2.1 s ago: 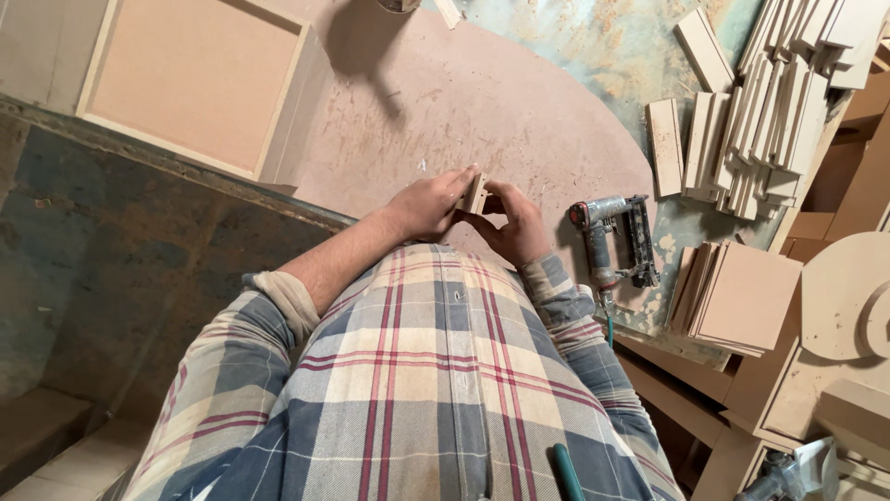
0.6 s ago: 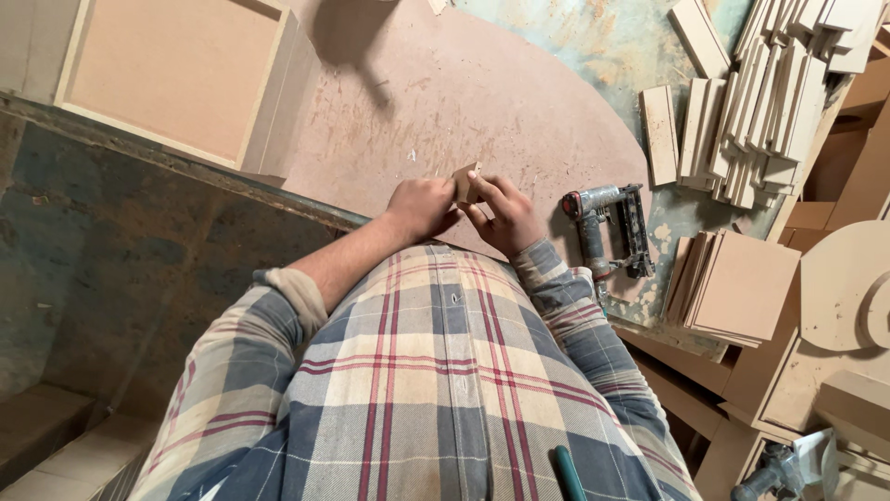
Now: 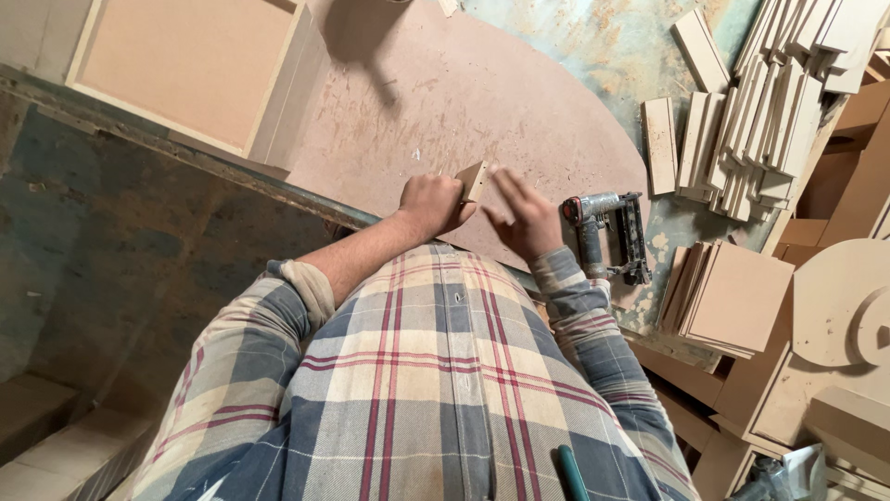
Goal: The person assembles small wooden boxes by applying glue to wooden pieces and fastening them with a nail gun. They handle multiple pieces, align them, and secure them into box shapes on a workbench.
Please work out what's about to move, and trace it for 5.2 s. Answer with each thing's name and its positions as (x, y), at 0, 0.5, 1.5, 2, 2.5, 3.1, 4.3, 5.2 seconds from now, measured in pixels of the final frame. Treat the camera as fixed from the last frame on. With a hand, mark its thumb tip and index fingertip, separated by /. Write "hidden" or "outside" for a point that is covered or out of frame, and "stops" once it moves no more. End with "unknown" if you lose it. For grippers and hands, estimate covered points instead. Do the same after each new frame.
grooved wooden strip: (470, 182) (464, 182) (450, 171) (462, 158) (473, 145) (484, 182) (435, 170) (473, 162)
grooved wooden strip: (478, 185) (471, 185) (457, 155) (470, 152) (482, 144) (492, 185) hidden (482, 140)
wooden glue spreader stick: (449, 7) (449, 7) (449, 7) outside (545, 132) (553, 191) (536, 226) (539, 212)
left hand: (470, 207)/(448, 206) (472, 203)/(456, 197) (455, 177)/(454, 196) (471, 176)/(460, 179) (478, 166)/(452, 172) (475, 205)/(451, 203) (429, 183)/(420, 175) (455, 153)/(453, 188)
right hand: (479, 212)/(485, 175) (496, 199)/(514, 154) (525, 194)/(527, 165) outside (554, 168)/(549, 131) (562, 216)/(552, 194) (581, 246)/(546, 217) (555, 241)/(555, 214)

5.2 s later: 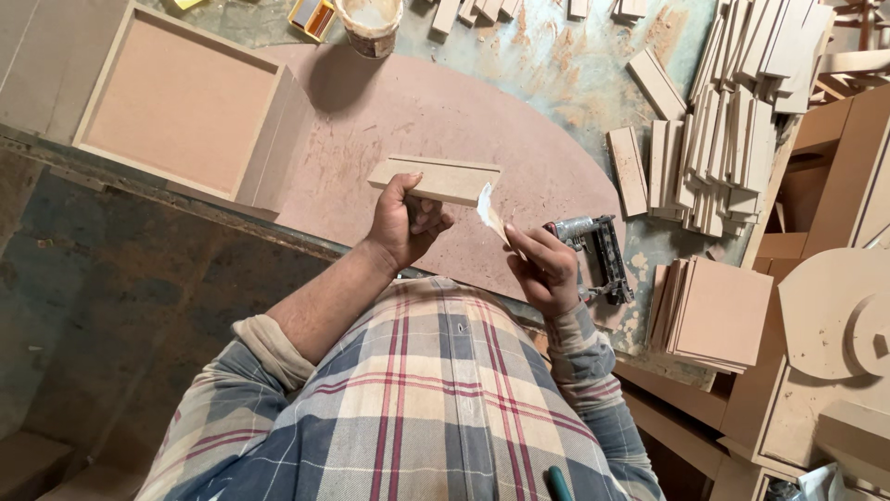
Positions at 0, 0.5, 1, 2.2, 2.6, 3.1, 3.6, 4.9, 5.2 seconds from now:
grooved wooden strip: (434, 182) (435, 184) (435, 189) (411, 192) (421, 155) (459, 146) (415, 130) (449, 183) (465, 172)
grooved wooden strip: (442, 163) (446, 165) (448, 170) (400, 142) (424, 101) (564, 86) (535, 70) stops
wooden glue spreader stick: (501, 227) (511, 215) (534, 195) (450, 18) (454, 56) stops
thin square MDF panel: (723, 312) (723, 312) (723, 312) (723, 312) (723, 312) (723, 312) (703, 215) (498, 191) (484, 204)
left hand: (417, 175)/(416, 207) (415, 177)/(415, 210) (417, 181)/(415, 213) (415, 187)/(420, 172) (447, 145)/(444, 143) (474, 156)/(466, 160) (409, 156)/(415, 106) (411, 174)/(406, 163) (419, 168)/(419, 157)
right hand: (518, 254)/(514, 226) (517, 247)/(517, 223) (531, 230)/(535, 207) (452, 31)/(467, 34) (444, 158)/(445, 126) (548, 138)/(559, 110) (659, 237)/(692, 223) (521, 198)/(520, 190) (520, 187)/(510, 176)

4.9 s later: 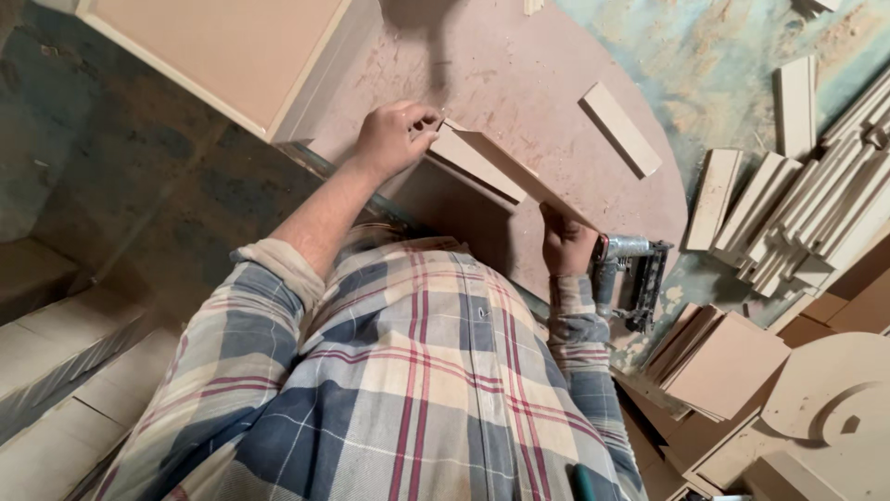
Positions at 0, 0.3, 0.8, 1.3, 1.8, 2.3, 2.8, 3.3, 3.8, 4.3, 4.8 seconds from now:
grooved wooden strip: (473, 164) (497, 156) (496, 155) (492, 161) (495, 157) (495, 161) (491, 167) (487, 173) (482, 180) stops
grooved wooden strip: (620, 129) (620, 129) (620, 129) (620, 129) (620, 129) (620, 129) (620, 129) (620, 129) (685, 168) (724, 266) outside
thin square MDF panel: (526, 178) (506, 186) (498, 198) (501, 187) (501, 181) (515, 167) (522, 150) (543, 131) (446, 308) stops
left hand: (434, 136)/(433, 120) (447, 130)/(452, 117) (449, 129)/(454, 123) (447, 131)/(449, 125) (450, 134)/(455, 127) (452, 133)/(456, 129) (465, 136)/(474, 130) (470, 133)/(475, 131) (442, 156)/(446, 142) (422, 236)/(423, 220) (422, 193)/(427, 175)
right hand: (545, 209)/(549, 201) (549, 199)/(544, 184) (544, 199)/(544, 181) (543, 203)/(545, 183) (542, 204)/(544, 182) (541, 198)/(545, 186) (542, 198)/(546, 187) (554, 196)/(557, 187) (649, 197)/(660, 182) (718, 347)/(751, 316) (691, 424)/(763, 395)

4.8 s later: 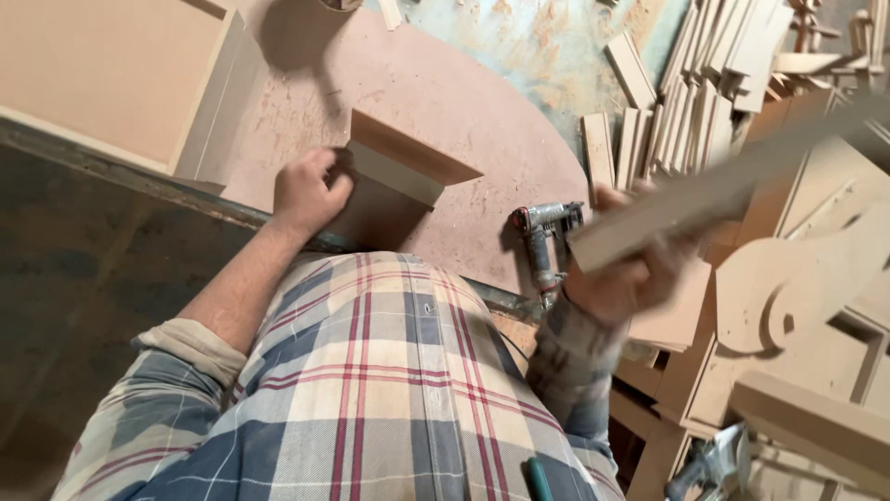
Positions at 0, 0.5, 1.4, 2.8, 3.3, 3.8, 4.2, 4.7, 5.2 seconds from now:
grooved wooden strip: (723, 184) (598, 201) (566, 193) (541, 199) (540, 194) (545, 199) (535, 200) (529, 197) (543, 191)
left hand: (346, 176)/(345, 160) (469, 414)/(587, 415) (529, 473)/(633, 466) (524, 442)/(626, 429) unknown
right hand: (638, 232)/(679, 179) (573, 240)/(599, 190) (552, 234)/(565, 186) (537, 241)/(548, 202) (535, 238)/(543, 201) (542, 242)/(552, 205) (535, 242)/(545, 206) (531, 238)/(538, 201) (543, 237)/(550, 199)

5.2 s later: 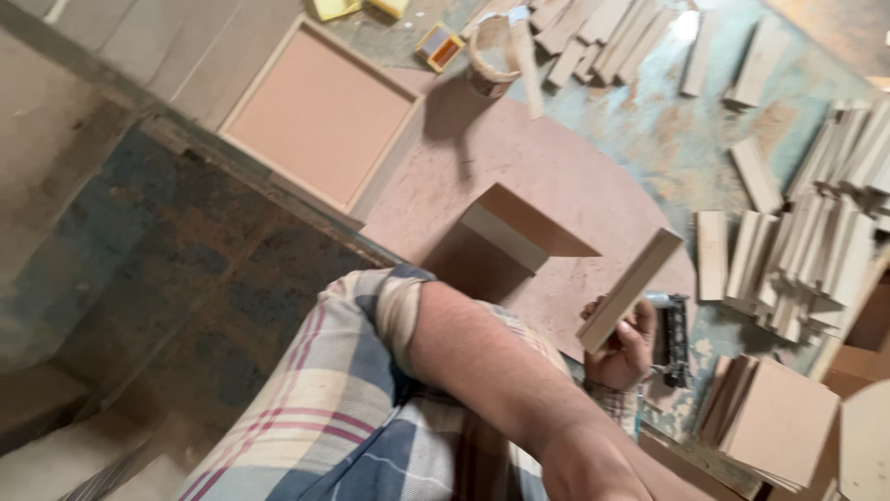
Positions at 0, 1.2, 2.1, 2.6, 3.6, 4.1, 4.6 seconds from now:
grooved wooden strip: (630, 289) (548, 223) (530, 219) (548, 217) (547, 223) (541, 222) (582, 201)
thin square MDF panel: (533, 223) (493, 211) (492, 224) (504, 231) (528, 244) stops
left hand: (566, 453)/outside (482, 210)/(487, 184) (472, 206)/(489, 193) (513, 239)/(531, 213) (515, 234)/(530, 215) (513, 231)/(529, 209) (440, 233)/(429, 208)
right hand: (624, 332)/(637, 298) (577, 264)/(554, 231) (562, 256)/(536, 223) (547, 260)/(544, 219) (571, 251)/(623, 203) (528, 258)/(587, 211) (685, 355)/(719, 354)

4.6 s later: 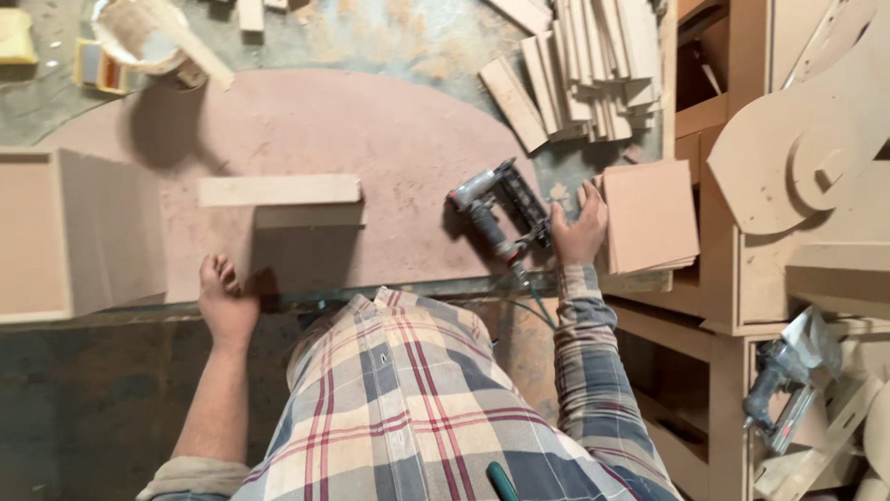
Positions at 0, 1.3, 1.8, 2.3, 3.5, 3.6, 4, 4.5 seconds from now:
grooved wooden side piece: hidden (576, 27) (498, 132) (511, 123) (441, 263) (434, 258) (418, 257) (411, 253)
grooved wooden side piece: hidden hidden hidden hidden (223, 286) (222, 286) (230, 287) (259, 277)
right hand: (554, 205)/(584, 182) (542, 98)/(543, 77) (488, 161)/(482, 164) (490, 164)/(483, 143) (416, 275)/(422, 253) (410, 272)/(417, 257) (393, 274)/(400, 268) (389, 279)/(394, 273)

